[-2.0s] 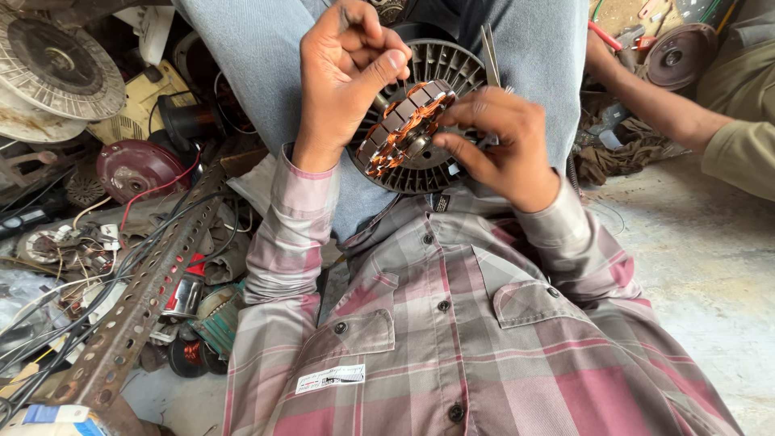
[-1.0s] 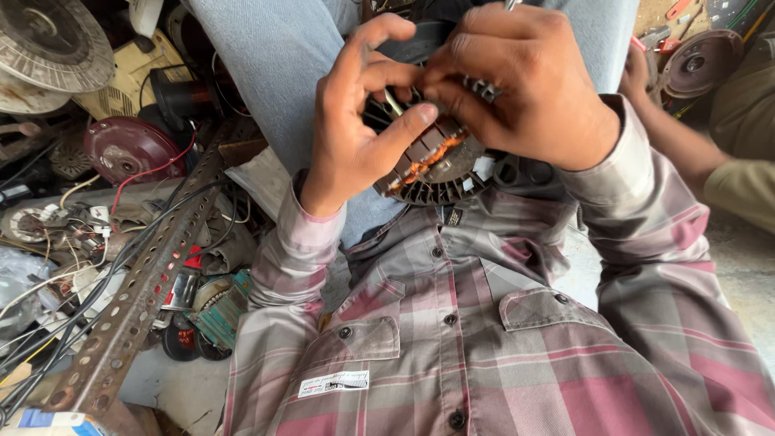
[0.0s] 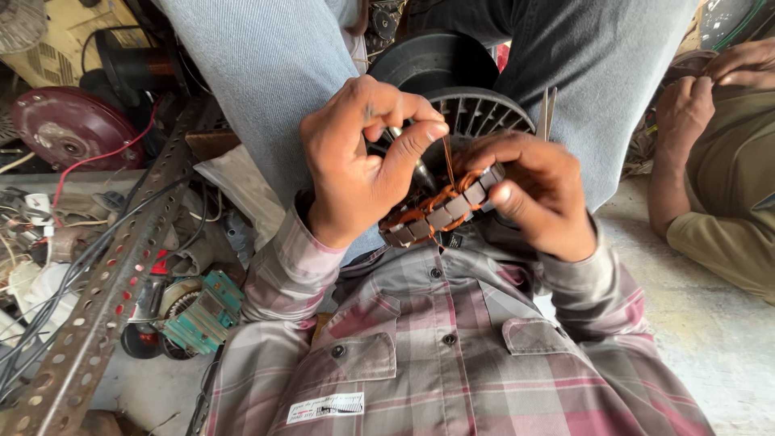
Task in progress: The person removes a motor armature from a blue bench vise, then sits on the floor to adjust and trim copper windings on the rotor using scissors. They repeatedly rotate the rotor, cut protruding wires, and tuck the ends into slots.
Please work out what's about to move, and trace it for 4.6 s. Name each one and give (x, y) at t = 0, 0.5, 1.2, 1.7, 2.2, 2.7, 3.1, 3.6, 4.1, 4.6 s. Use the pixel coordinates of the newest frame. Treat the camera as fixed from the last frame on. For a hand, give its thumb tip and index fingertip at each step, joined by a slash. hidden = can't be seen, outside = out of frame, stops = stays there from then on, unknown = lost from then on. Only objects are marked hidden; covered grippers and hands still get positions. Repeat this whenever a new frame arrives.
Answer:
copper-wound motor armature with shaft: (442, 203) (433, 227) (444, 162) (450, 154) (450, 151) (451, 148) (445, 150) (445, 155) (447, 159) (450, 171)
left hand: (436, 119)/(402, 118) (431, 293)/(408, 177) (460, 217)/(440, 184) (457, 186)/(451, 181) (466, 188)/(454, 177) (459, 184)/(458, 177) (452, 186)/(446, 178) (447, 189)/(442, 181) (448, 229)/(436, 225) (456, 227)/(464, 222)
right hand: (494, 187)/(478, 167) (486, 268)/(481, 234) (478, 210)/(484, 195) (463, 196)/(459, 182) (492, 200)/(492, 202) (489, 201)/(487, 192) (461, 192)/(457, 187) (484, 191)/(486, 195) (476, 234)/(473, 238) (487, 243)/(473, 239)

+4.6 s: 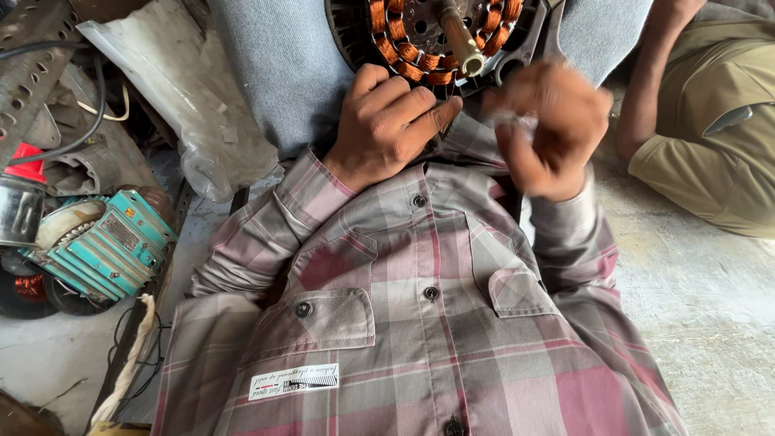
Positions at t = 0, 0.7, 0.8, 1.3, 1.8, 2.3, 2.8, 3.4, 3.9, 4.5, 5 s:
copper-wound motor armature with shaft: (446, 24) (448, 16) (448, 17) (447, 17) (449, 9) (450, 2) outside (451, 7) (455, 7) (454, 48) (452, 82)
left hand: (446, 108)/(455, 100) (422, 91)/(436, 88) (421, 90)/(437, 88) (425, 97)/(440, 95) (445, 91)/(457, 85) (459, 75)/(467, 49) (462, 82)/(457, 85) (479, 93)/(479, 68) (428, 85)/outside (438, 134)/outside (482, 153)/outside
right hand: (489, 113)/(476, 103) (495, 90)/(507, 92) (495, 88)/(511, 88) (478, 80)/(486, 66) (469, 111)/(476, 106) (467, 113)/(494, 86) (474, 54)/(487, 43) (462, 105)/(480, 96) (460, 33)/(482, 2) (598, 36)/outside (487, 157)/(509, 154)

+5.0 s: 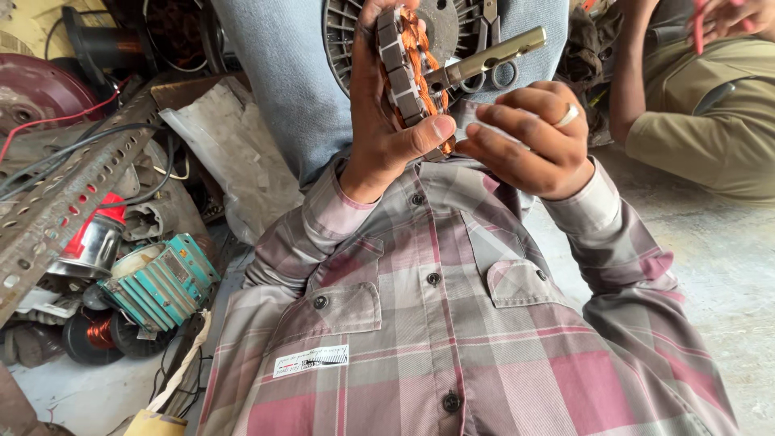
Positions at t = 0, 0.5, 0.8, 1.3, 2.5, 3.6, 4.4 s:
copper-wound motor armature with shaft: (415, 82) (417, 86) (422, 95) (422, 97) (424, 98) (421, 95) (410, 87)
left hand: (446, 125)/(391, 8) (456, 152)/(397, 17) (459, 167)/(399, 29) (454, 164)/(398, 31) (456, 166)/(394, 28) (453, 162)/(395, 30) (444, 152)/(386, 23)
right hand: (460, 140)/(473, 126) (456, 149)/(464, 142) (463, 162)/(468, 158) (470, 156)/(469, 147) (465, 152)/(466, 165) (494, 153)/(487, 134) (469, 141)/(468, 126)

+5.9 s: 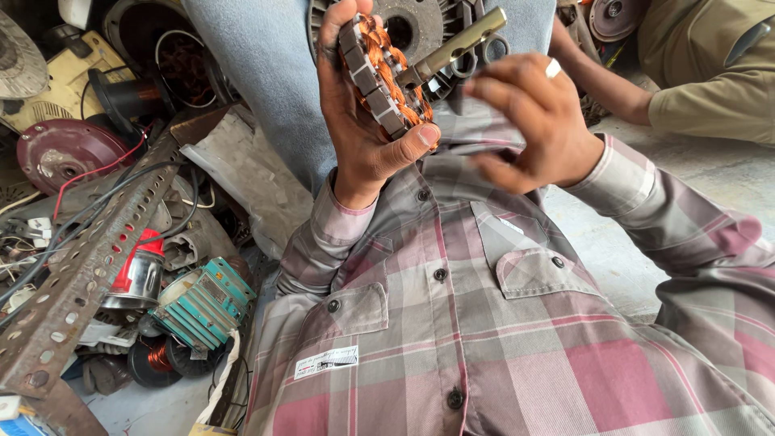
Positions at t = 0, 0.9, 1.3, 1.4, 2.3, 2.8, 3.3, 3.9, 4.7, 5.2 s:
left hand: (429, 136)/(349, 21) (428, 138)/(351, 24) (434, 138)/(356, 27) (430, 139)/(355, 27) (431, 130)/(355, 19) (429, 133)/(354, 24) (424, 133)/(348, 23) (421, 127)/(347, 20) (419, 119)/(347, 10) (421, 118)/(349, 13)
right hand: (477, 144)/(477, 95) (451, 133)/(465, 114) (456, 133)/(454, 144) (455, 132)/(451, 133) (470, 138)/(462, 126) (444, 149)/(450, 133) (444, 127)/(452, 125) (458, 144)/(461, 105) (452, 125)/(464, 108) (458, 137)/(468, 109)

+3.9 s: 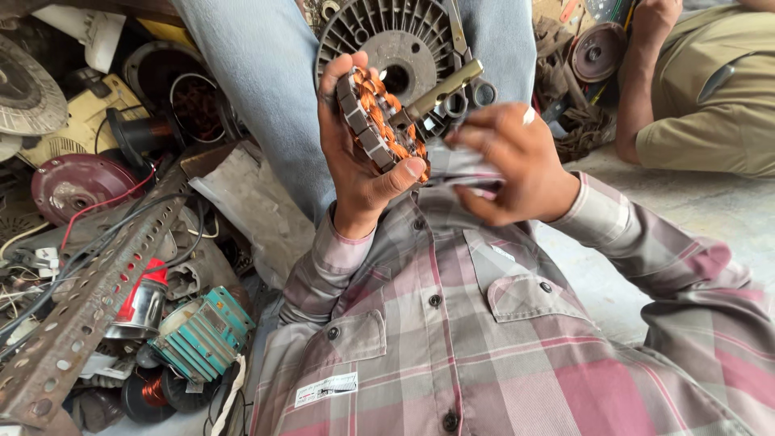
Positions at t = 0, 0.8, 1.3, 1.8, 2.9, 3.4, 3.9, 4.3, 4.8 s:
right hand: (452, 179)/(454, 144) (446, 162)/(456, 146) (452, 173)/(460, 147) (447, 161)/(444, 181) (440, 168)/(449, 169) (438, 178)/(450, 158) (444, 177)/(453, 158) (471, 148)/(456, 172) (446, 162)/(446, 154)

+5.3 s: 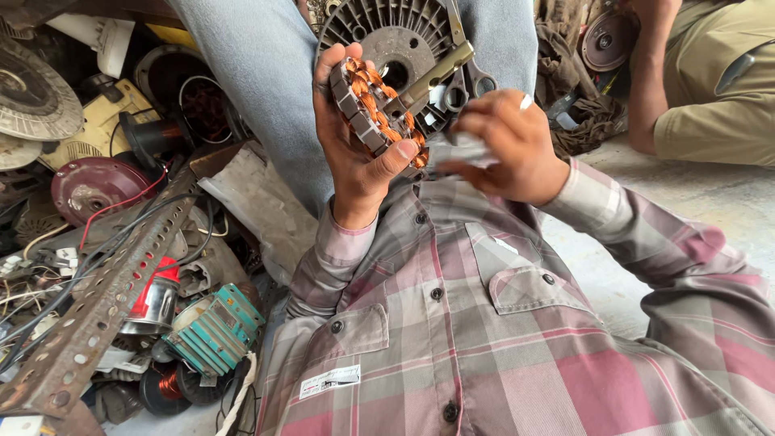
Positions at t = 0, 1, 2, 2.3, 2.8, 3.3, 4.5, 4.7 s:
copper-wound motor armature with shaft: (378, 111) (376, 93) (414, 75) (408, 89) (408, 91) (411, 98) (419, 113) (420, 114)
grey-handled scissors: (461, 55) (461, 55) (466, 54) (470, 57) (444, 47) (541, 74) (496, 144) (493, 140)
left hand: (408, 148)/(340, 63) (398, 107)/(346, 38) (440, 46)/(388, 45) (417, 64)/(396, 53) (438, 101)/(447, 66) (443, 141)/(454, 92) (425, 142)/(455, 96) (424, 142)/(455, 98)
right hand: (444, 153)/(458, 132) (475, 80)/(478, 59) (472, 91)/(483, 71) (470, 100)/(475, 86) (434, 114)/(454, 61) (540, 115)/(542, 84) (501, 193)/(504, 180) (501, 189)/(502, 175)

